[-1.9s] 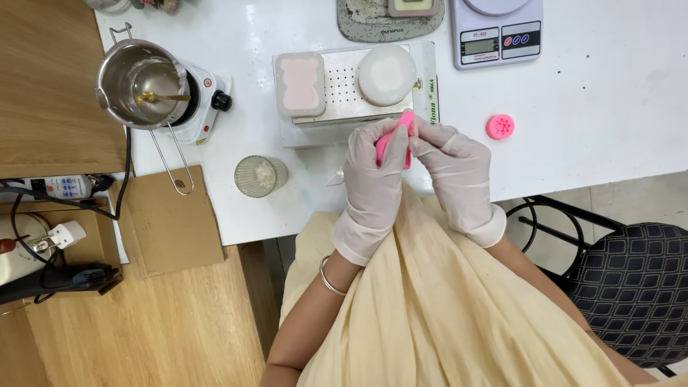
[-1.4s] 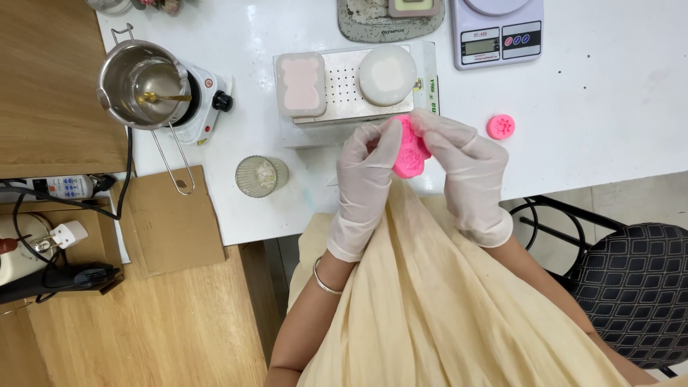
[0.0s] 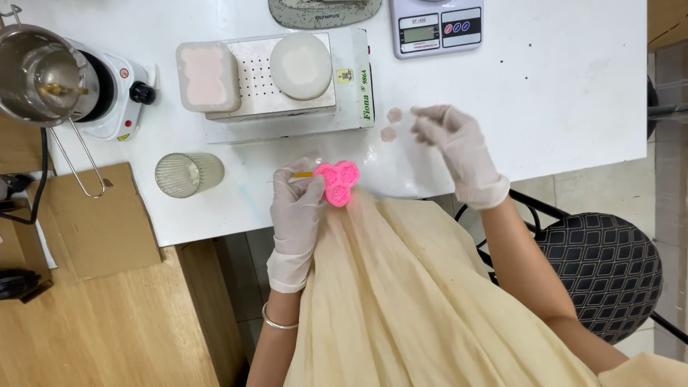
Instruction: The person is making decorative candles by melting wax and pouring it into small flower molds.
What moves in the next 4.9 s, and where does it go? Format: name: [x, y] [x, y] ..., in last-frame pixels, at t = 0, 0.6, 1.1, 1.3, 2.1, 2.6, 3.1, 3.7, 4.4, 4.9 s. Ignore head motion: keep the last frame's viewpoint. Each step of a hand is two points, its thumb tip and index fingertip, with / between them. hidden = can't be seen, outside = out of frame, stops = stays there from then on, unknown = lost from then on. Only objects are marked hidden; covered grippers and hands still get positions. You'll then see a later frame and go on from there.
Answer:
pink three-cavity flower mold: [337, 182] [439, 144] [431, 152] [431, 152] [431, 152] [431, 152] [431, 152] [431, 152] [435, 148] [429, 154]
small round pink mold: [436, 117] [436, 117] [436, 117] [436, 117] [436, 117] [436, 117] [436, 117] [436, 117] [433, 115] [428, 104]
pale pink wax flower: [388, 133] [388, 133] [406, 120] [415, 113] [473, 67] [490, 73] [475, 65] [439, 19] outside outside
pale pink wax flower: [394, 114] [394, 114] [394, 114] [392, 104] [510, 60] [524, 69] [510, 66] [467, 26] outside outside
left hand: [321, 180]/[309, 164] [380, 157]/[369, 149] [396, 143]/[385, 138] [394, 148]/[383, 146] [476, 86]/[469, 43] [487, 91]/[483, 49] [470, 76]/[465, 46] outside [432, 99]/[426, 80] [347, 169]/[347, 158]
right hand: [418, 125]/[413, 118] [453, 140]/[450, 134] [412, 117]/[413, 93] [396, 120]/[394, 101] [513, 71]/[516, 30] [518, 78]/[530, 41] [505, 74]/[519, 36] outside [428, 134]/[459, 88] [415, 116]/[425, 77]

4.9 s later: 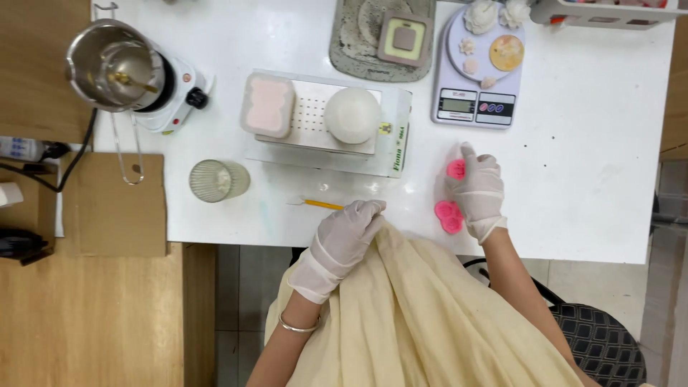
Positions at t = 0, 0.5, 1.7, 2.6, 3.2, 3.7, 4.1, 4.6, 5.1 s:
pink three-cavity flower mold: [449, 216] [467, 209] stops
small round pink mold: [457, 170] [474, 165] stops
steel melting pot with wire handle: [114, 67] [114, 67] [121, 93] [116, 88] [118, 87] [115, 89] [115, 87] [122, 85] [126, 84]
gold stirring spoon: [134, 83] [134, 83] [115, 68] [149, 94] [144, 107] [123, 98] [118, 51] [138, 80] [161, 100]
left hand: [379, 220]/[380, 209] [219, 228]/[210, 217] [155, 146]/[170, 154] [151, 144]/[161, 153] [155, 143]/[167, 150] [154, 146]/[163, 150] [151, 146]/[156, 154] [158, 146]/[162, 154] [163, 146]/[168, 153]
right hand: [445, 180]/[462, 148] [307, 160]/[326, 101] [122, 66]/[117, 68] [154, 78]/[152, 80] [152, 89]/[153, 93] [135, 91]/[144, 95] [153, 40]/[149, 34] [176, 69]/[176, 68] [180, 93]/[183, 92]

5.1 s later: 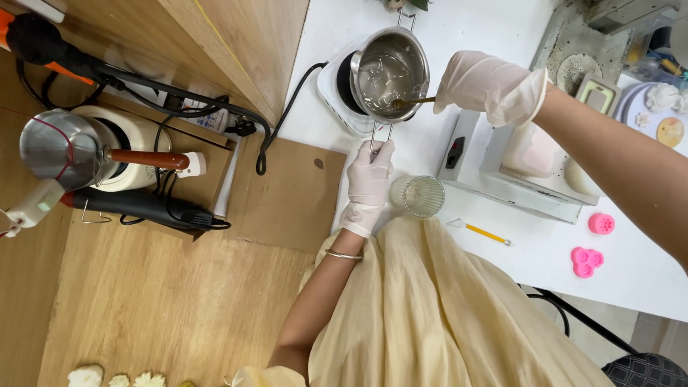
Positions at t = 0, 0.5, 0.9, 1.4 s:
steel melting pot with wire handle: [389, 74] [391, 75] [381, 79] [381, 91]
gold stirring spoon: [415, 101] [421, 109] [398, 103] [395, 108]
left hand: [391, 145]/[388, 151] [392, 145]/[390, 151] [390, 143]/[392, 150] [353, 170]/[340, 161]
right hand: [446, 103]/[444, 102] [441, 119]/[448, 115] [417, 107]/[410, 124] [493, 210]/[470, 203]

